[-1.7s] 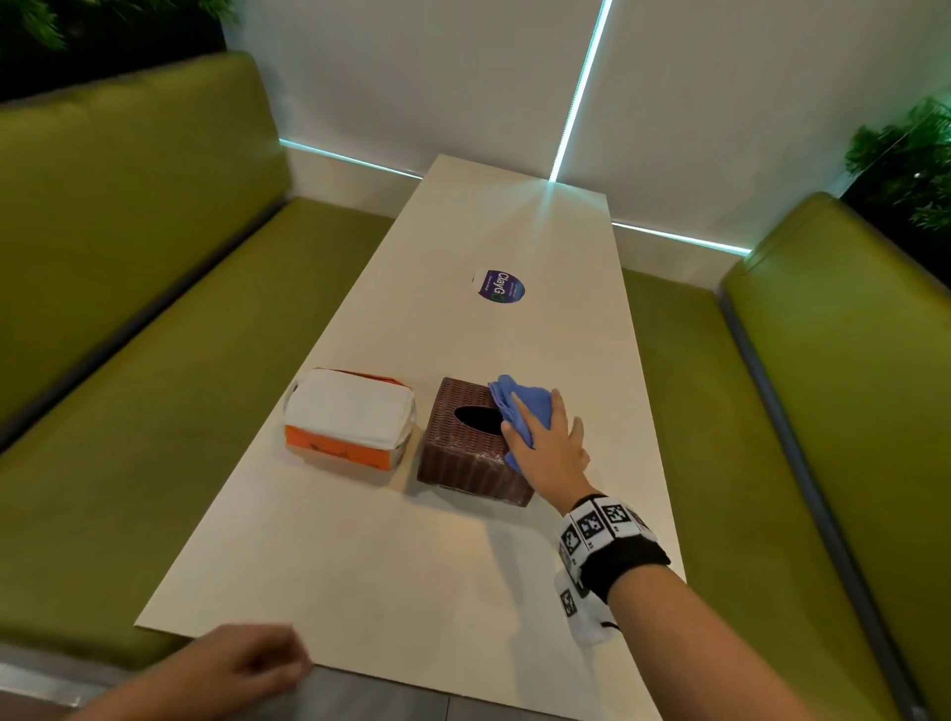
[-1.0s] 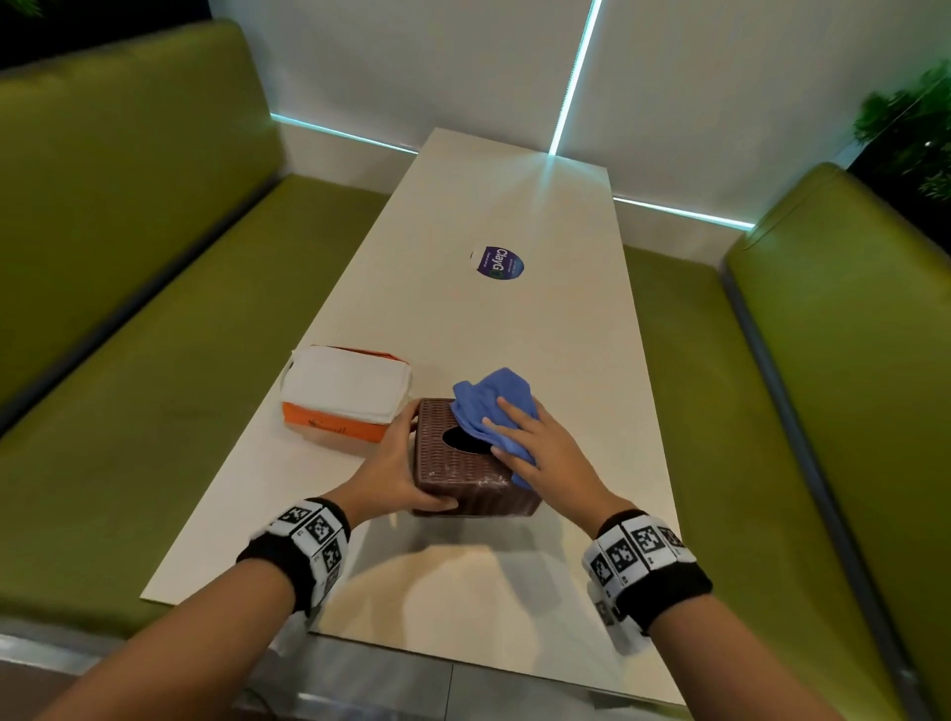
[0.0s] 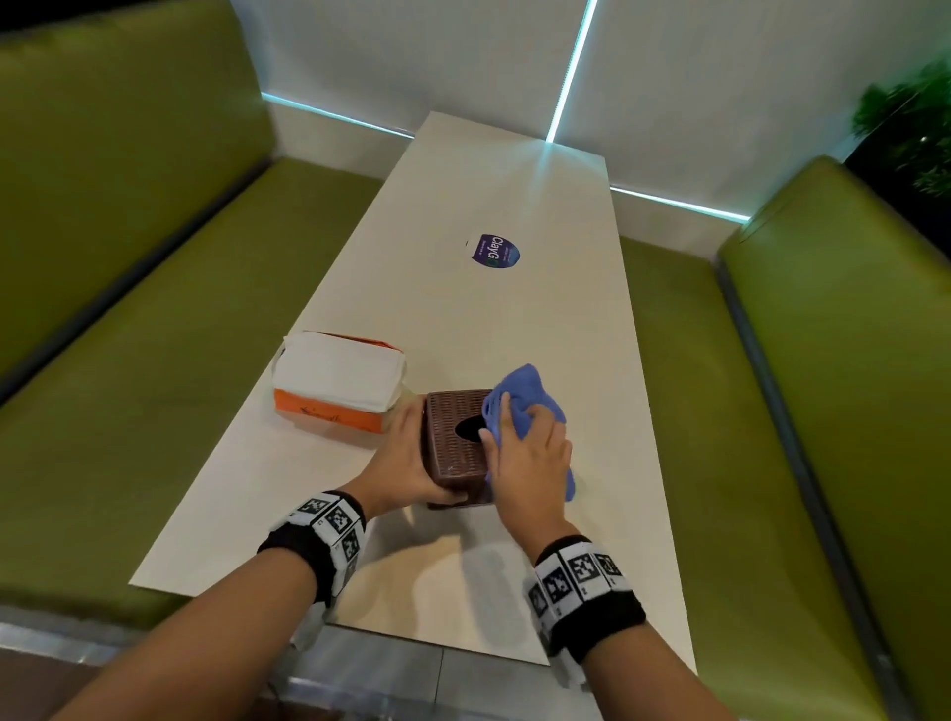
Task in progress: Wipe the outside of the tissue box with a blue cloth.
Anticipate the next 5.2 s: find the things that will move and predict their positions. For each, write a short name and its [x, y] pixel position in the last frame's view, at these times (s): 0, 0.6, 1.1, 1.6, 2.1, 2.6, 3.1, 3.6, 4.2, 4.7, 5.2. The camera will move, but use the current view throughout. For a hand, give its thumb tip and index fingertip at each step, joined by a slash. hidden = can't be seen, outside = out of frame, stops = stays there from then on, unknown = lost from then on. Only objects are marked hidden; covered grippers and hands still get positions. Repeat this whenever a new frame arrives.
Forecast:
brown woven tissue box: [470, 447] [495, 448] stops
blue cloth: [525, 410] [555, 391] [477, 403] [473, 400] [517, 441] [571, 425] [507, 423] [540, 438] [541, 437] [554, 437] [523, 446]
left hand: [468, 489]/[444, 400] [465, 501]/[444, 402] [464, 499]/[449, 410] [468, 498]/[445, 403] [468, 504]/[445, 408] stops
right hand: [483, 432]/[499, 411] [564, 361]/[565, 391] [461, 420]/[464, 391] [452, 418]/[454, 394] [494, 468]/[494, 440] [572, 394]/[577, 403] [496, 457]/[494, 428] [554, 472]/[548, 457] [567, 479]/[554, 473] [551, 471]/[546, 456] [551, 495]/[524, 473]

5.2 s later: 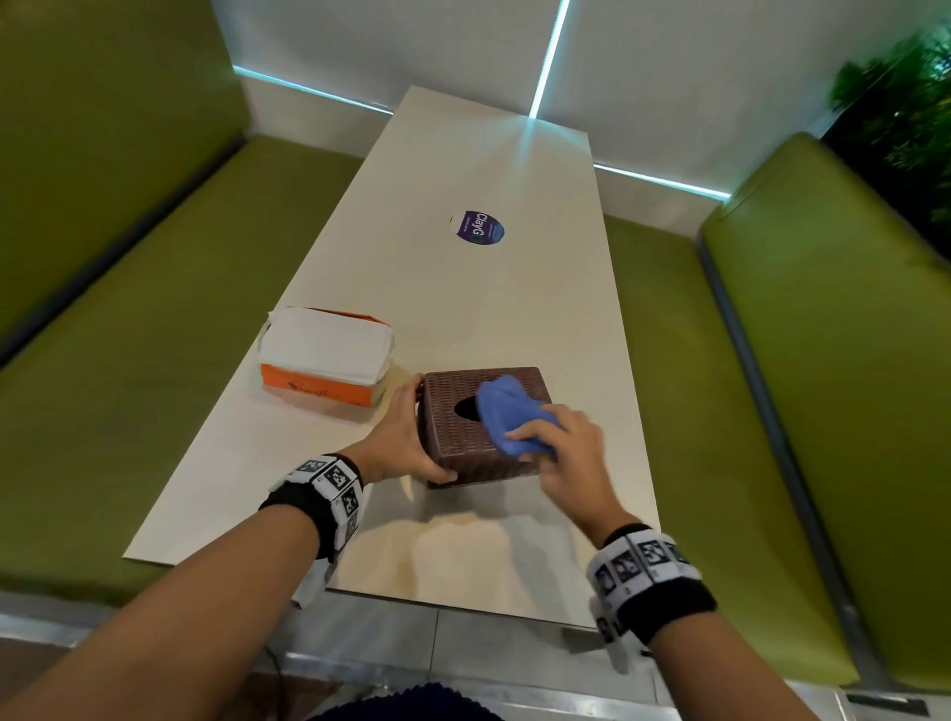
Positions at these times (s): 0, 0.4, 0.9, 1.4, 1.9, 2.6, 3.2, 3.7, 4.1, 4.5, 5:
brown woven tissue box: [480, 425] [491, 420] [489, 418] [486, 422] [477, 424] [499, 415] [485, 417] [487, 417] [485, 394] [481, 419] [470, 415]
blue cloth: [511, 413] [442, 419] [459, 418] [483, 386] [532, 374] [435, 371] [489, 357] [581, 404] [566, 412] [553, 391] [516, 361]
left hand: [457, 475]/[426, 380] [460, 459]/[433, 412] [459, 474]/[425, 383] [459, 471]/[423, 378] [462, 473]/[429, 377] [457, 460]/[425, 398] [463, 462]/[427, 382] [460, 466]/[426, 376] [467, 428]/[418, 346] [445, 461]/[436, 374] [454, 457]/[433, 375]
right hand: [538, 460]/[512, 439] [472, 467]/[443, 448] [487, 463]/[461, 443] [454, 406]/[466, 369] [512, 385]/[516, 373] [425, 394]/[426, 377] [478, 370]/[473, 363] [585, 381]/[571, 379] [571, 371]/[549, 379] [572, 349]/[558, 363] [510, 371]/[519, 347]

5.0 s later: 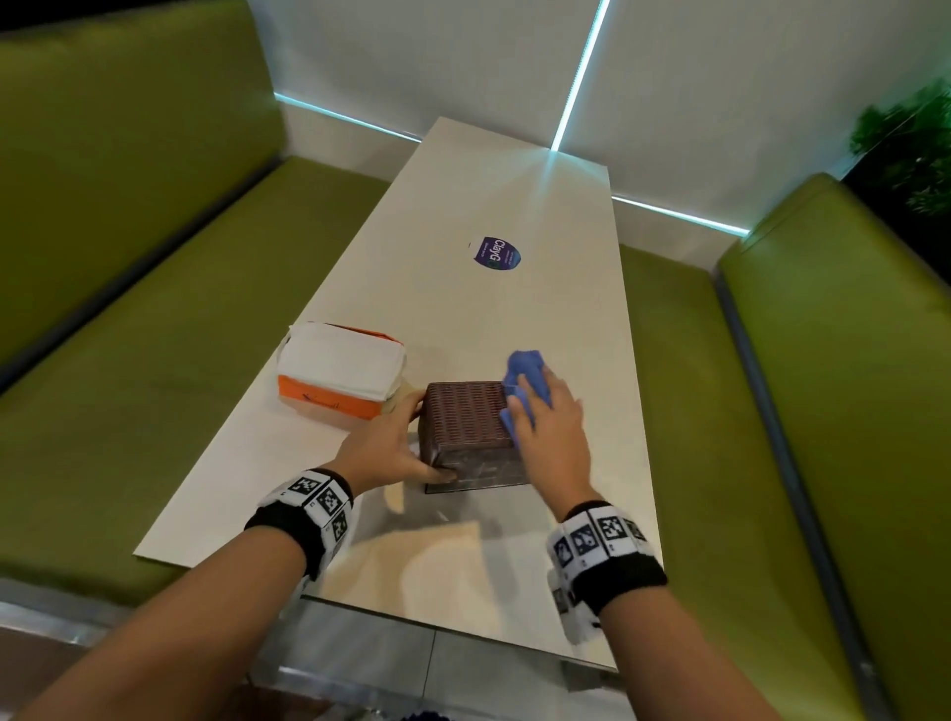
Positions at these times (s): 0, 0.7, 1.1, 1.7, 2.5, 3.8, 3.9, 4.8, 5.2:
brown woven tissue box: [475, 436] [482, 431] [480, 432] [475, 435] [502, 431] [482, 430] [481, 428] [479, 416] [484, 413]
blue cloth: [523, 385] [477, 379] [492, 377] [490, 388] [446, 412] [552, 464] [571, 422] [472, 375] [449, 372]
left hand: [458, 477]/[442, 394] [452, 477]/[434, 405] [456, 475]/[437, 403] [455, 481]/[437, 403] [453, 469]/[439, 405] [474, 438]/[457, 353] [476, 445]/[451, 360] [475, 454]/[447, 365] [468, 459]/[441, 369]
right hand: [517, 395]/[527, 372] [440, 415]/[466, 382] [471, 403]/[478, 381] [483, 405]/[483, 384] [437, 443]/[438, 419] [520, 439]/[522, 398] [555, 412]/[552, 382] [438, 415]/[446, 371] [422, 414]/[431, 372]

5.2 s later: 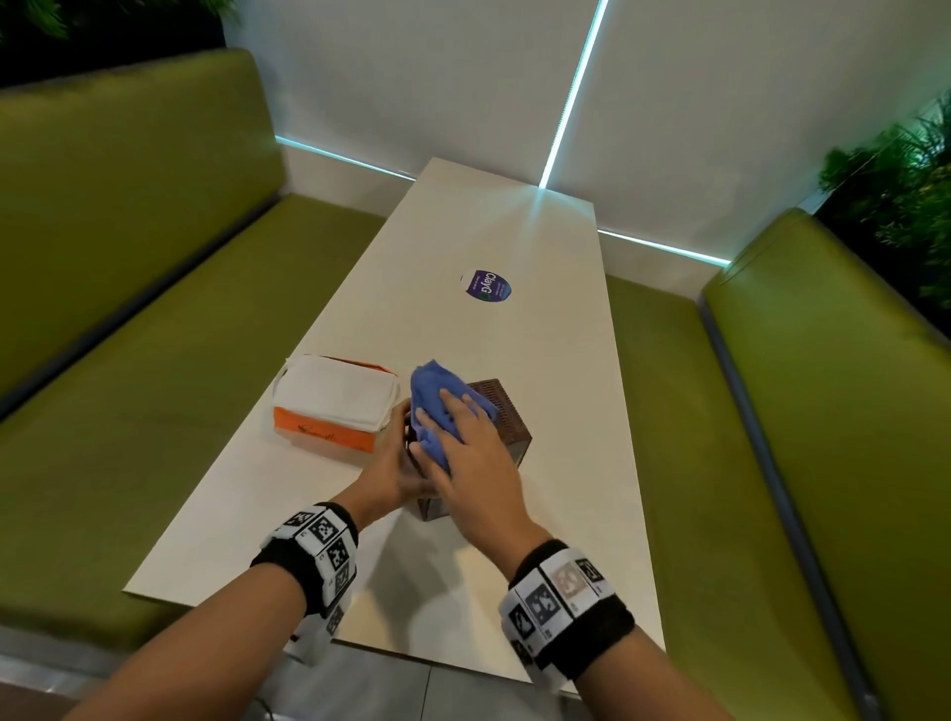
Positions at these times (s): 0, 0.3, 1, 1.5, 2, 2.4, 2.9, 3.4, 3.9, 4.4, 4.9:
brown woven tissue box: [475, 443] [459, 451] [412, 418] [484, 432] [469, 462] [463, 475] [473, 470] [465, 476] [460, 471] [506, 453] [490, 460]
blue cloth: [441, 403] [498, 390] [540, 479] [544, 529] [573, 449] [497, 422] [546, 423] [527, 419] [571, 478] [545, 539] [572, 498]
left hand: [460, 488]/[434, 400] [462, 490]/[433, 399] [392, 443]/[387, 393] [401, 471]/[392, 359] [445, 479]/[424, 403] [452, 511]/[435, 426] [459, 518]/[437, 432] [462, 518]/[439, 436] [427, 508]/[405, 430] [469, 506]/[452, 425] [482, 472]/[464, 377]
right hand: [415, 444]/[424, 404] [482, 402]/[495, 388] [571, 446]/[526, 447] [518, 494]/[506, 452] [565, 430]/[559, 427] [485, 440]/[494, 411] [530, 442]/[551, 416] [510, 436]/[529, 420] [583, 436]/[547, 446] [529, 500]/[512, 463] [533, 488]/[532, 437]

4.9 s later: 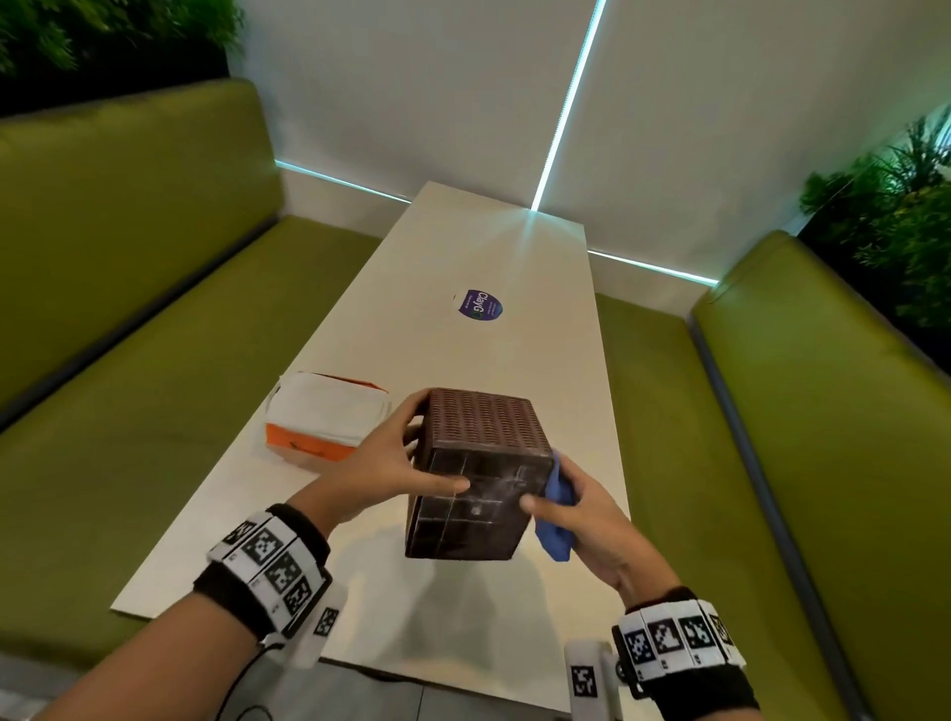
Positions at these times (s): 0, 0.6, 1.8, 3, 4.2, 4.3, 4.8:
brown woven tissue box: [477, 474] [466, 481] [461, 442] [478, 462] [452, 446] [436, 419] [476, 469]
blue cloth: [557, 511] [517, 422] [515, 538] [463, 405] [551, 418] [539, 457] [561, 497]
left hand: [468, 486]/[452, 393] [491, 495]/[457, 411] [427, 446]/[407, 398] [463, 489]/[436, 402] [402, 456]/[417, 423] [384, 440]/[404, 414] [435, 517]/[430, 425]
right hand: [519, 501]/[519, 451] [522, 417]/[520, 402] [517, 495]/[484, 488] [476, 411]/[464, 395] [556, 415]/[543, 385] [549, 455]/[531, 425] [548, 443]/[534, 435]

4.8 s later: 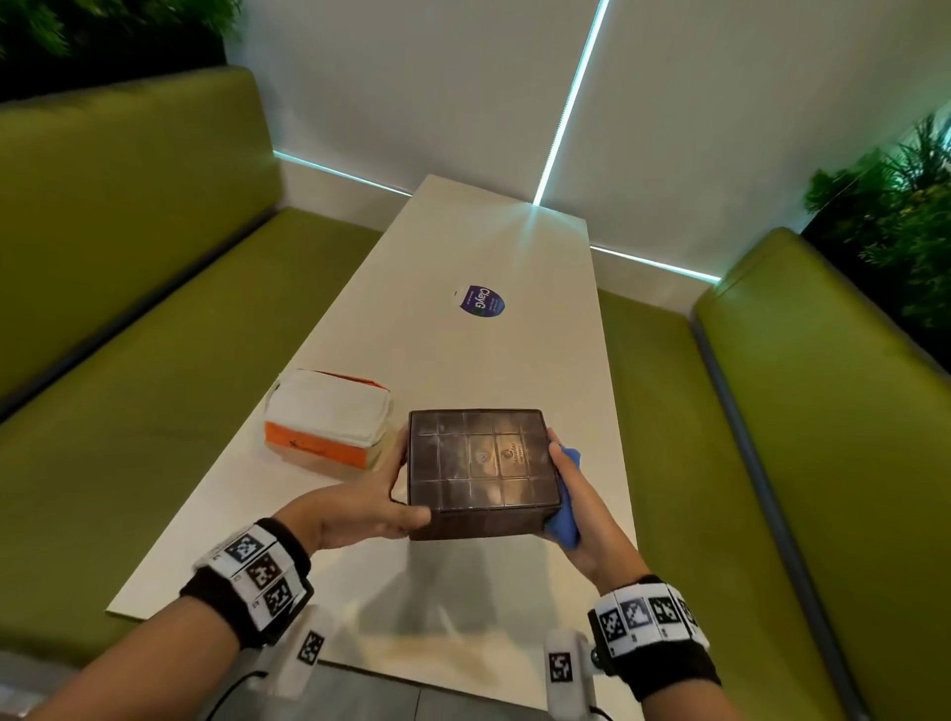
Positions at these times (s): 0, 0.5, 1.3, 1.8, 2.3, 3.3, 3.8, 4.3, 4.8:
brown woven tissue box: [480, 471] [463, 482] [453, 487] [467, 482] [474, 479] [454, 482] [481, 481] [464, 478] [462, 475]
blue cloth: [566, 501] [534, 501] [479, 481] [434, 434] [422, 423] [490, 421] [416, 442] [584, 458] [556, 529]
left hand: [439, 521]/[433, 426] [434, 542]/[420, 423] [431, 540]/[416, 430] [434, 530]/[426, 437] [429, 533]/[427, 432] [429, 537]/[432, 433] [436, 519]/[426, 450] [425, 532]/[428, 428] [423, 530]/[428, 424]
right hand: [553, 446]/[538, 436] [528, 464]/[524, 453] [467, 538]/[466, 490] [438, 470]/[435, 445] [416, 462]/[416, 439] [487, 446]/[487, 435] [395, 492]/[396, 482] [571, 462]/[583, 462] [524, 508]/[553, 452]

